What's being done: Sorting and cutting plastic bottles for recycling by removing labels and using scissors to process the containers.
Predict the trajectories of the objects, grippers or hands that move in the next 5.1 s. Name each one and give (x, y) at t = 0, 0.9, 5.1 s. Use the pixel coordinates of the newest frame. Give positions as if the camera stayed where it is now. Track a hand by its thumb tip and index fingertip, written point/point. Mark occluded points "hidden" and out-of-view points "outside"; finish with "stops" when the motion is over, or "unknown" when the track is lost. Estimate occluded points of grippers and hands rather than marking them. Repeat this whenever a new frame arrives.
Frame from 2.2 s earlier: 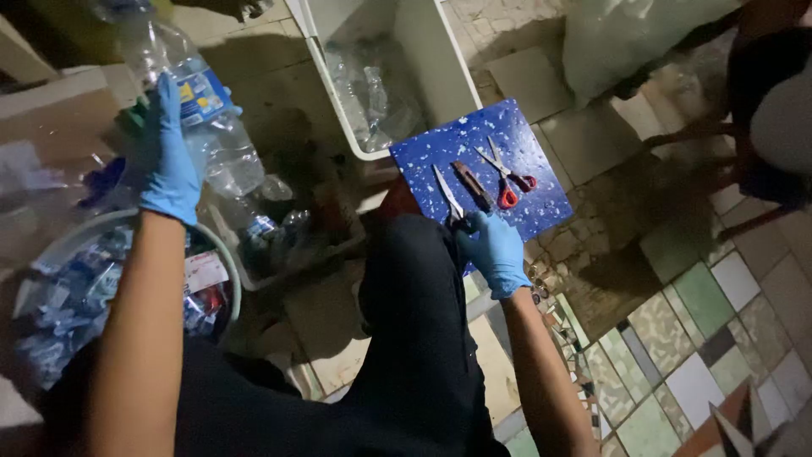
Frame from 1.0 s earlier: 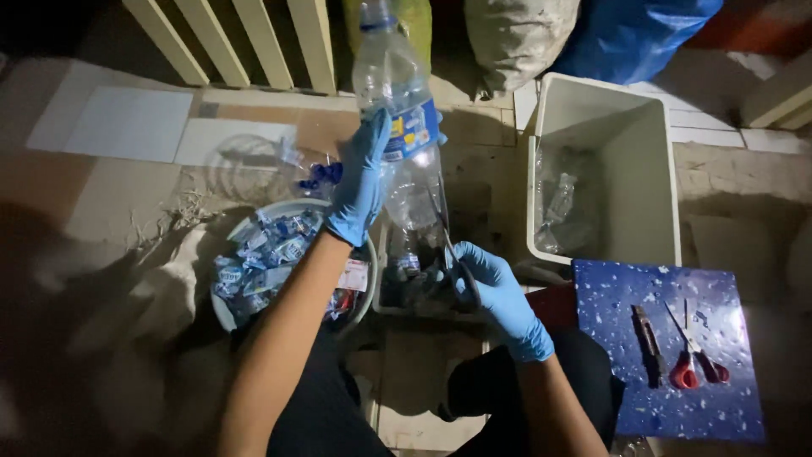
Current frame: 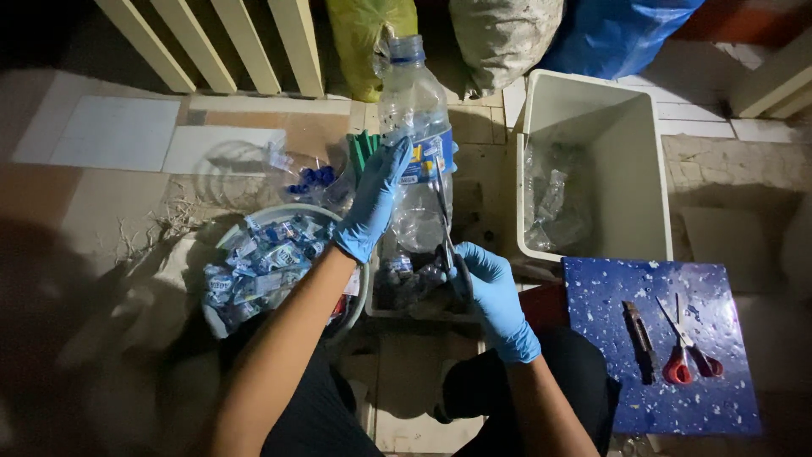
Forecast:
clear plastic bottle with blue neck ring: (415, 146) (420, 147) (421, 165)
black-handled scissors: (448, 235) (448, 234) (479, 226)
right hand: (441, 267)/(445, 267) (437, 267)/(447, 267) (458, 252)/(471, 252)

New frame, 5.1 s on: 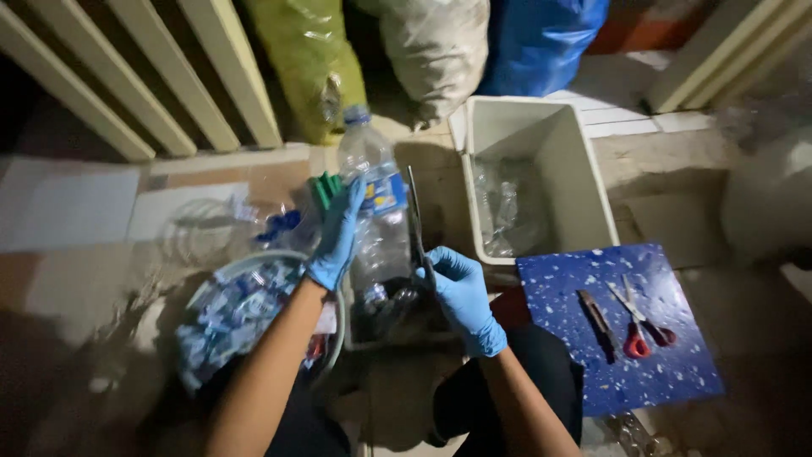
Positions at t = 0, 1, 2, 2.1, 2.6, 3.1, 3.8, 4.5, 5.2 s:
clear plastic bottle with blue neck ring: (374, 197) (349, 197) (355, 214) (358, 224) (358, 232) (371, 219) (375, 205) (326, 202) (365, 200)
blue and yellow bottle label: (382, 194) (361, 184) (363, 218) (363, 225) (356, 233) (331, 229) (279, 221) (267, 348) hidden
black-handled scissors: (420, 241) (571, 337) (575, 349) stops
left hand: (368, 194)/(363, 174) (344, 184)/(369, 164) (346, 214)/(351, 208) (332, 227)/(348, 216) (354, 239)/(339, 225) (341, 229)/(336, 225) (261, 230)/(252, 230) (229, 315)/(234, 316) (241, 294)/(246, 291)
right hand: (413, 270)/(424, 268) (573, 351)/(577, 354) (421, 249)/(423, 242) (378, 257)/(379, 243) (344, 277)/(354, 258) (359, 269)/(368, 253) (364, 261)/(373, 241) (322, 271)/(328, 252) (350, 247)/(363, 230)

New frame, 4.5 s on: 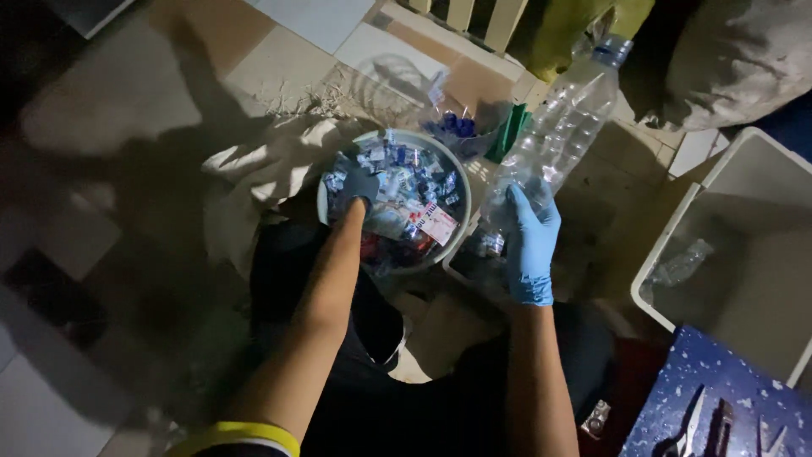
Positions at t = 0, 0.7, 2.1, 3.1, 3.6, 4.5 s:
clear plastic bottle with blue neck ring: (561, 127) (592, 151) (686, 242) (715, 232) stops
clear unlabeled plastic bottle: hidden hidden hidden (524, 221) (518, 237) (671, 137)
left hand: (375, 169)/(377, 172) (398, 159)/(401, 159) (493, 235)/(484, 243) (539, 237)/(517, 236) (521, 234)/(504, 232) (621, 184)/(604, 175)
right hand: (511, 191)/(527, 178) (550, 187)/(571, 179) (698, 252)/(723, 267) (721, 231)/(707, 243) (674, 238)/(694, 252) (646, 190)/(636, 197)

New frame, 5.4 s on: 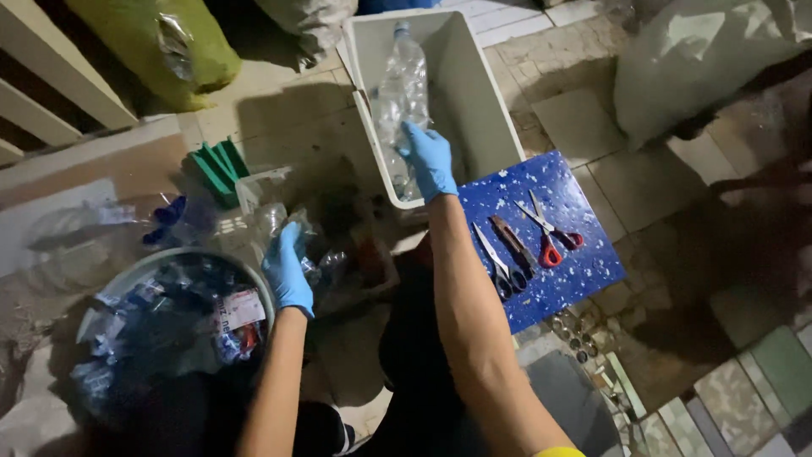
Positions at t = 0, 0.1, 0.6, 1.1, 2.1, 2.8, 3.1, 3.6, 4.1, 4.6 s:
black-handled scissors: (499, 267) (499, 267) (499, 267) (499, 267) (499, 267) (499, 267) (499, 267) (499, 267) (510, 245) (508, 235)
clear unlabeled plastic bottle: (403, 104) (432, 80) hidden hidden (473, 136) stops
plastic bottle with Aqua label: hidden hidden (292, 229) (287, 230) (236, 157) (284, 167) (296, 200) (278, 171) (272, 156) (247, 149)
left hand: (292, 220)/(293, 221) (297, 231)/(301, 233) (313, 249)/(316, 251) (305, 251)/(289, 251) (236, 171)/(245, 163) (286, 202)/(264, 191) (292, 230)/(282, 177) (300, 209)/(252, 195) (301, 196)/(256, 200) (268, 201)/(253, 167)
right hand: (402, 116)/(409, 129) (425, 119)/(442, 133) (410, 112)/(409, 114) (387, 114)/(387, 113) (350, 151)/(363, 144) (362, 147)/(374, 151) (350, 166)/(374, 181) (510, 188)/(513, 199) (513, 262)/(525, 258) (508, 253)/(524, 244)

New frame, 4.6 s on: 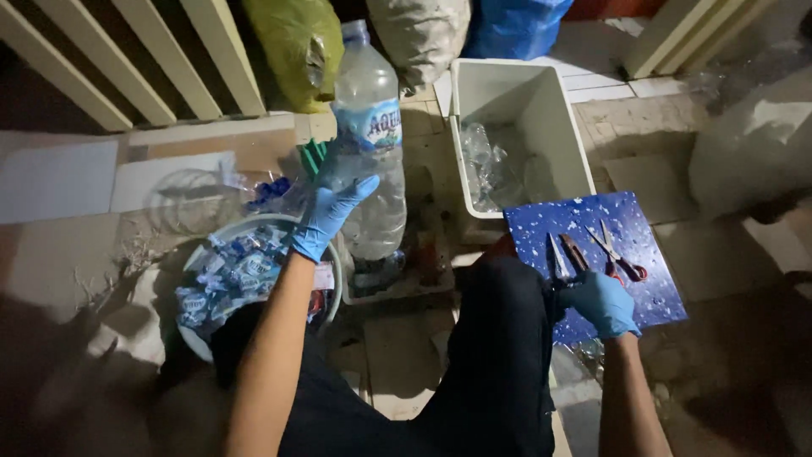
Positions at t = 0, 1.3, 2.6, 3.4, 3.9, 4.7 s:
black-handled scissors: (561, 270) (390, 210) (392, 213) (391, 209) (394, 205) (398, 202)
plastic bottle with Aqua label: (370, 142) (346, 144) (360, 148) (362, 146) (367, 149) (376, 153)
left hand: (372, 185)/(367, 159) (358, 181)/(332, 131) (370, 186)/(337, 132) (360, 178)/(331, 130) (370, 185)/(328, 124) (386, 194)/(339, 129)
right hand: (557, 291)/(573, 288) (397, 239)/(397, 215) (399, 241)/(398, 236) (394, 238)/(400, 238) stops

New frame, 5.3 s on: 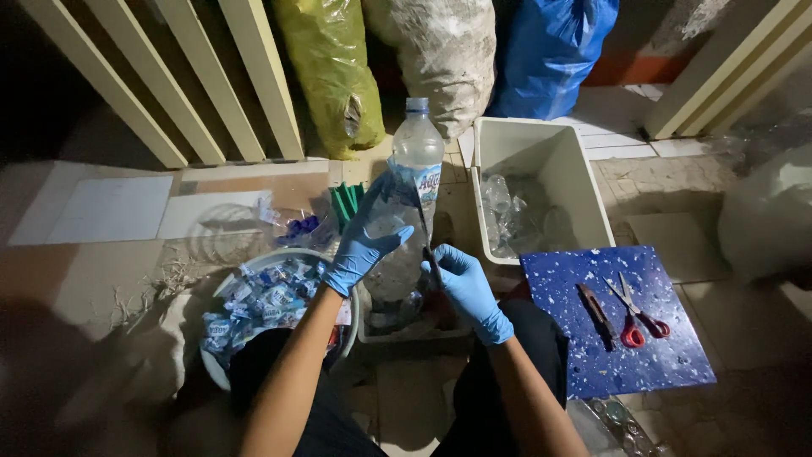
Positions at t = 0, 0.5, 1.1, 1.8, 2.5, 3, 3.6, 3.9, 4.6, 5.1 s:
black-handled scissors: (425, 236) (426, 236) (428, 235) (432, 232) (435, 229) (440, 228) (546, 248) (579, 323) (573, 323) (567, 322)
plastic bottle with Aqua label: (409, 197) (409, 196) (412, 201) (418, 198) (421, 199) (416, 206) (392, 197) (408, 204) (390, 209) (404, 205)
left hand: (413, 229)/(380, 174) (409, 229)/(380, 175) (413, 244)/(387, 177) (420, 251)/(391, 183) (427, 238)/(393, 180) (421, 240)/(392, 182) (386, 229)/(373, 226) (403, 236)/(399, 194) (397, 248)/(356, 237) (392, 245)/(372, 200)
right hand: (419, 267)/(429, 272) (419, 265)/(429, 268) (420, 262)/(431, 266) (421, 259)/(431, 265) (425, 259)/(434, 264) (425, 259)/(437, 262) (532, 275)/(536, 265) (577, 340)/(580, 340) (549, 286)/(559, 289) (406, 216)/(428, 195)

